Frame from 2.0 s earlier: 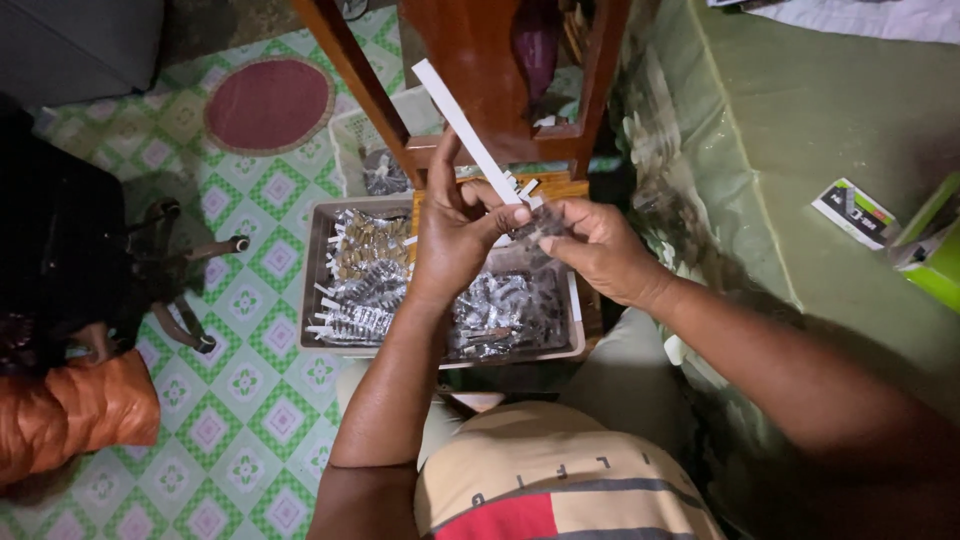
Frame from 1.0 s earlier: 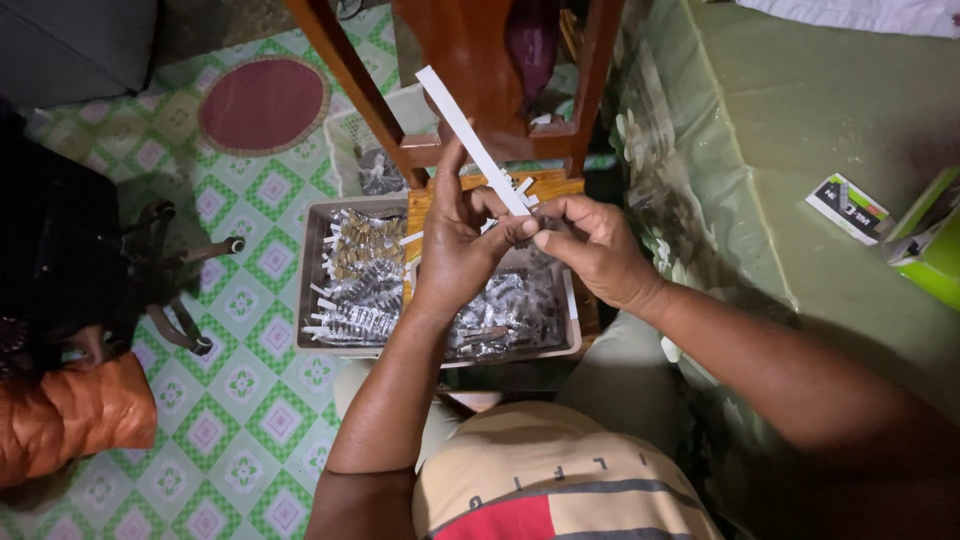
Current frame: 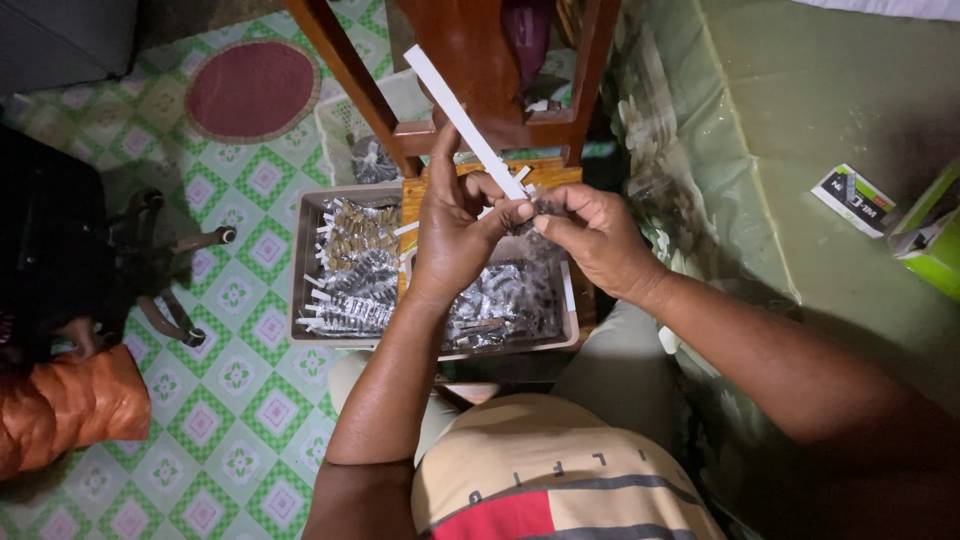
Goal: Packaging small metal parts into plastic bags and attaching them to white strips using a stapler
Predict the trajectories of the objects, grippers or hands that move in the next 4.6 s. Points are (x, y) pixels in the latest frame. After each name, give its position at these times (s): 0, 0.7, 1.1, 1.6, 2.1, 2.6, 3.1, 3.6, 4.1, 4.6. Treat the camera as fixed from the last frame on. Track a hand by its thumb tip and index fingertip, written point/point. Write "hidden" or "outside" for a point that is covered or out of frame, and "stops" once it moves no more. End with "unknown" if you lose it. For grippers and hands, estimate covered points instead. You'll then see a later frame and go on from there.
long white paper strip: (466, 126) (456, 133) (472, 152) (475, 135) (467, 119) (458, 130) (456, 130) (458, 130) (458, 132) (494, 130)
small clear bag of dark parts: (543, 219) (536, 232) (544, 228) (549, 222) (548, 219) (545, 226) (541, 226) (540, 225) (541, 225) (540, 241)
left hand: (537, 206)/(458, 118) (530, 204)/(450, 109) (534, 206)/(462, 115) (543, 204)/(447, 109) (534, 205)/(452, 109) (537, 213)/(459, 102) (536, 205)/(455, 98) (535, 206)/(456, 99) (535, 206)/(461, 98) (492, 203)/(445, 123)

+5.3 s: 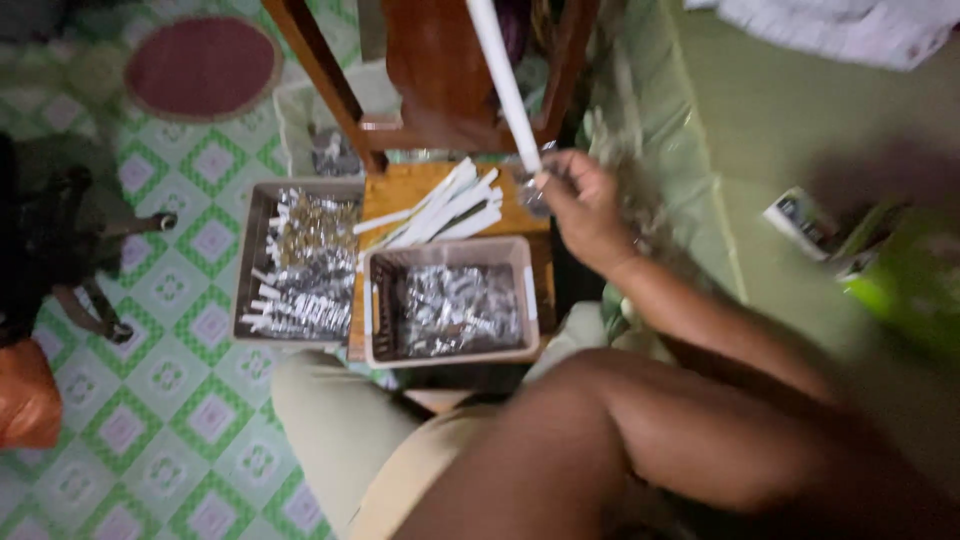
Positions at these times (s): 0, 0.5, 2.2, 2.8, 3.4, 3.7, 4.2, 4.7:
long white paper strip: (504, 78) (492, 47) (523, 124) (527, 150) (498, 106) (485, 101) (463, 104) (441, 124)
small clear bag of dark parts: (534, 191) (529, 176) (536, 195) (535, 193) (535, 207) (532, 212) stops
metal stapler: (442, 343) (442, 343) (442, 343) (442, 343) (444, 335) (405, 227) (416, 185) (460, 187)
right hand: (534, 178)/(535, 170) (529, 165)/(529, 155) (543, 182)/(544, 174) (538, 181)/(542, 173) (530, 192)/(530, 182) (530, 196)/(530, 186) (517, 208)/(517, 200) (516, 215)/(517, 208)

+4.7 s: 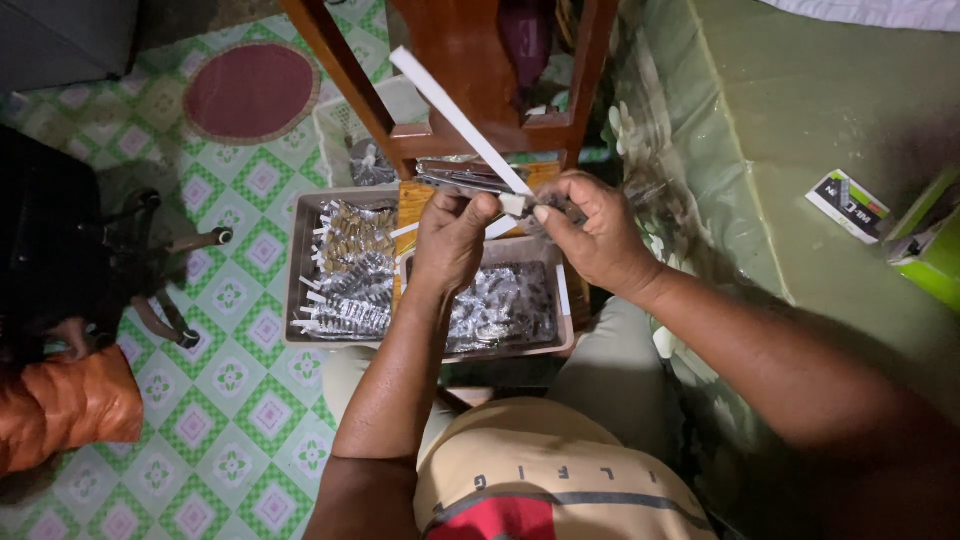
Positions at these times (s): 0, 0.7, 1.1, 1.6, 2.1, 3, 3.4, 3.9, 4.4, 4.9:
long white paper strip: (462, 125) (440, 184) (452, 144) (452, 136) (464, 148) (528, 89) (566, 149) (566, 157) stops
small clear bag of dark parts: (549, 210) (553, 219) (557, 218) (555, 216) (560, 215) (559, 200) (573, 190) stops
metal stapler: (471, 181) (476, 197) (485, 186) (483, 181) (494, 192) (477, 241) (488, 327) hidden hidden hidden
left hand: (495, 195)/(486, 198) (500, 223)/(493, 176) (509, 214)/(505, 183) (506, 206)/(499, 206) (512, 214)/(502, 214) (485, 251)/(467, 254) (480, 338)/(478, 328) (474, 328)/(466, 321) (530, 301)/(538, 278) (536, 305)/(536, 292)
right hand: (538, 208)/(539, 200) (539, 218)/(538, 209) (543, 216)/(541, 208) (531, 229)/(539, 203) (528, 226)/(543, 200) (537, 199)/(548, 171) (568, 177)/(579, 169) (569, 176)/(579, 164) stops

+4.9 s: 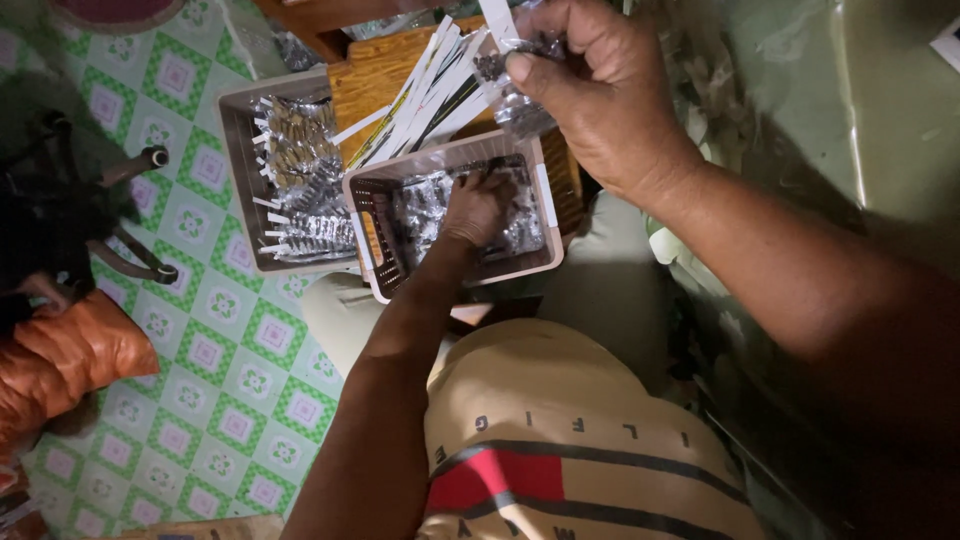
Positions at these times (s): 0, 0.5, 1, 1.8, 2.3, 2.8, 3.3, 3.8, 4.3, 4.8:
long white paper strip: (498, 23) (495, 22) (492, 28) (493, 32) outside outside outside outside outside outside
small clear bag of dark parts: (518, 89) (516, 88) (509, 92) (511, 96) (531, 78) (531, 80) (524, 97) (523, 100) (509, 129) (498, 142)
small clear bag of dark parts: hidden hidden hidden (489, 193) (462, 203) (420, 213) (413, 217) (409, 178) (443, 155) (473, 116)
left hand: (514, 207)/(513, 191) (505, 211)/(512, 195) (480, 221)/(499, 201) (484, 190)/(484, 173) (470, 209)/(457, 172) (439, 225)/(398, 193) (428, 225)/(413, 190) (399, 167)/(398, 152) (419, 155)/(408, 142) (443, 98)/(398, 47)
right hand: (511, 65)/(519, 37) (513, 67)/(519, 44) (509, 68)/(514, 42) (503, 63)/(512, 47) (526, 51)/(531, 22) (526, 63)/(534, 32) (516, 77)/(520, 46) (513, 82)/(518, 48) (494, 110)/(490, 71) (482, 125)/(471, 88)

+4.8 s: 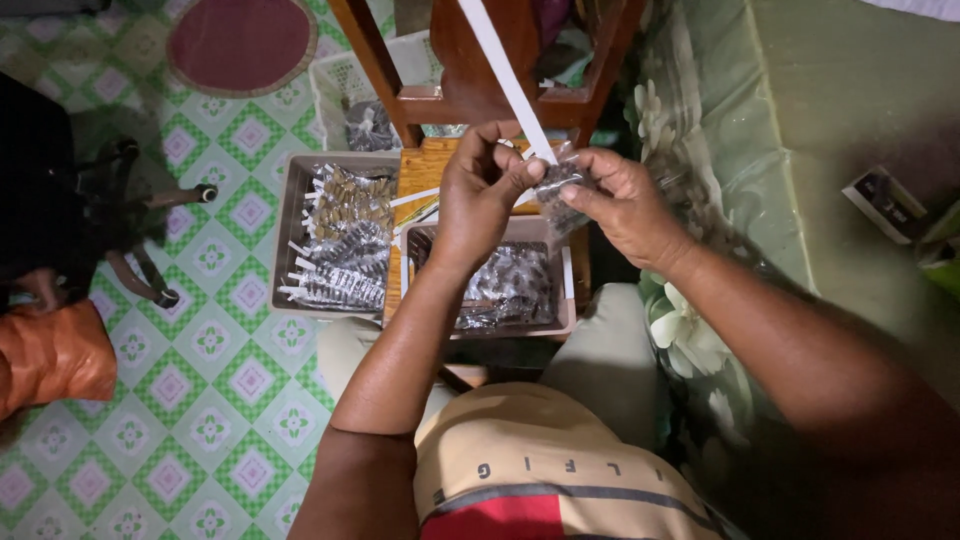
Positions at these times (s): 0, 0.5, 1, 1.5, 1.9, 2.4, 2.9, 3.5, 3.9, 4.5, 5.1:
long white paper strip: (509, 78) (503, 79) (518, 89) (520, 97) (541, 116) (525, 92) (519, 93) (518, 89) (515, 87) (512, 95) (511, 93)
small clear bag of dark parts: (557, 181) (560, 179) (568, 185) (570, 183) (578, 189) (576, 184) stops
left hand: (544, 163)/(520, 129) (546, 159)/(540, 159) (557, 165)/(547, 170) (554, 171)/(544, 178) (567, 182)/(556, 188) (558, 173)/(549, 178) (559, 171)/(548, 181) (557, 172)/(547, 177) (552, 169)/(543, 174) (551, 174)/(543, 178) (553, 176)/(548, 172)
right hand: (558, 191)/(556, 165) (562, 191)/(556, 174) (567, 175)/(566, 174) (559, 183)/(562, 172) (572, 191)/(571, 181) (564, 194)/(564, 177) (565, 182)/(564, 171) (562, 182)/(559, 176) stops

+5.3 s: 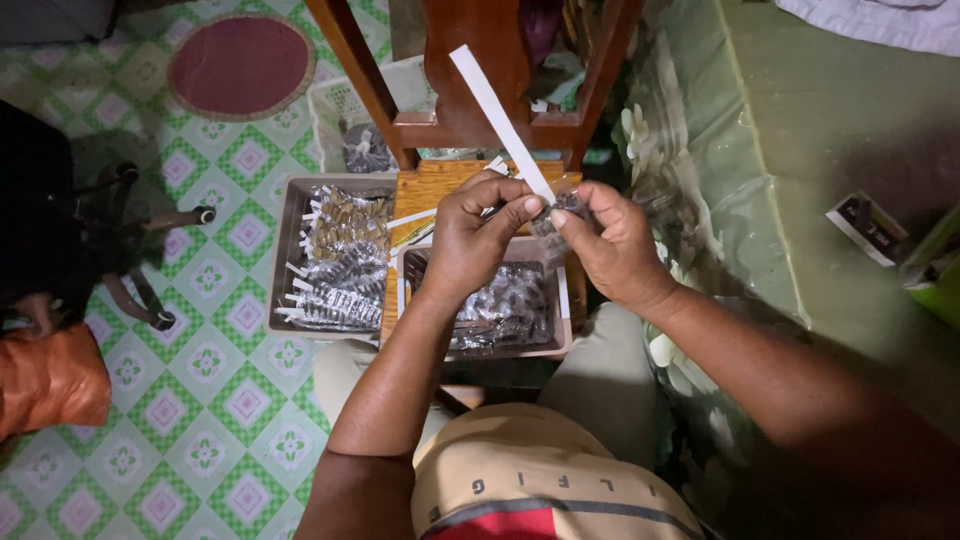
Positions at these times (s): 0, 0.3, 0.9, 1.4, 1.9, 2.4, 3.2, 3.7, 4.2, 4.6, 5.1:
long white paper strip: (502, 125) (514, 109) (527, 101) (524, 101) (485, 142) (466, 170) (466, 164) (469, 154) (524, 111) (585, 76) (548, 94)
small clear bag of dark parts: (558, 234) (559, 228) (564, 221) (563, 220) (543, 238) (557, 235) (559, 235) (556, 233) (569, 216) (588, 195) (577, 209)
metal stapler: (482, 333) (482, 333) (481, 329) (457, 277) (427, 185) (470, 197) (479, 198) (478, 198) (395, 122) (453, 2) (458, 86)
small clear bag of dark parts: (562, 212) (563, 209) (570, 203) (569, 202) (554, 226) (556, 229) (557, 229) (555, 227) (575, 208) (595, 185) (584, 199)
left hand: (541, 202)/(537, 198) (518, 202)/(517, 180) (482, 322)/(477, 322) (480, 285)/(477, 270) (433, 208)/(454, 183) (478, 220)/(480, 200) (504, 218)/(498, 204) (499, 219)/(490, 221) (429, 129)/(418, 120) (471, 21)/(438, 29) (478, 93)/(474, 111)
right hand: (554, 212)/(555, 206) (555, 208)/(555, 201) (562, 199)/(563, 189) (558, 197)/(559, 190) (544, 224)/(543, 217) (542, 232)/(542, 222) (544, 230)/(544, 222) (543, 229)/(548, 220) (570, 204)/(567, 196) (596, 189)/(596, 177) (579, 196)/(576, 187)

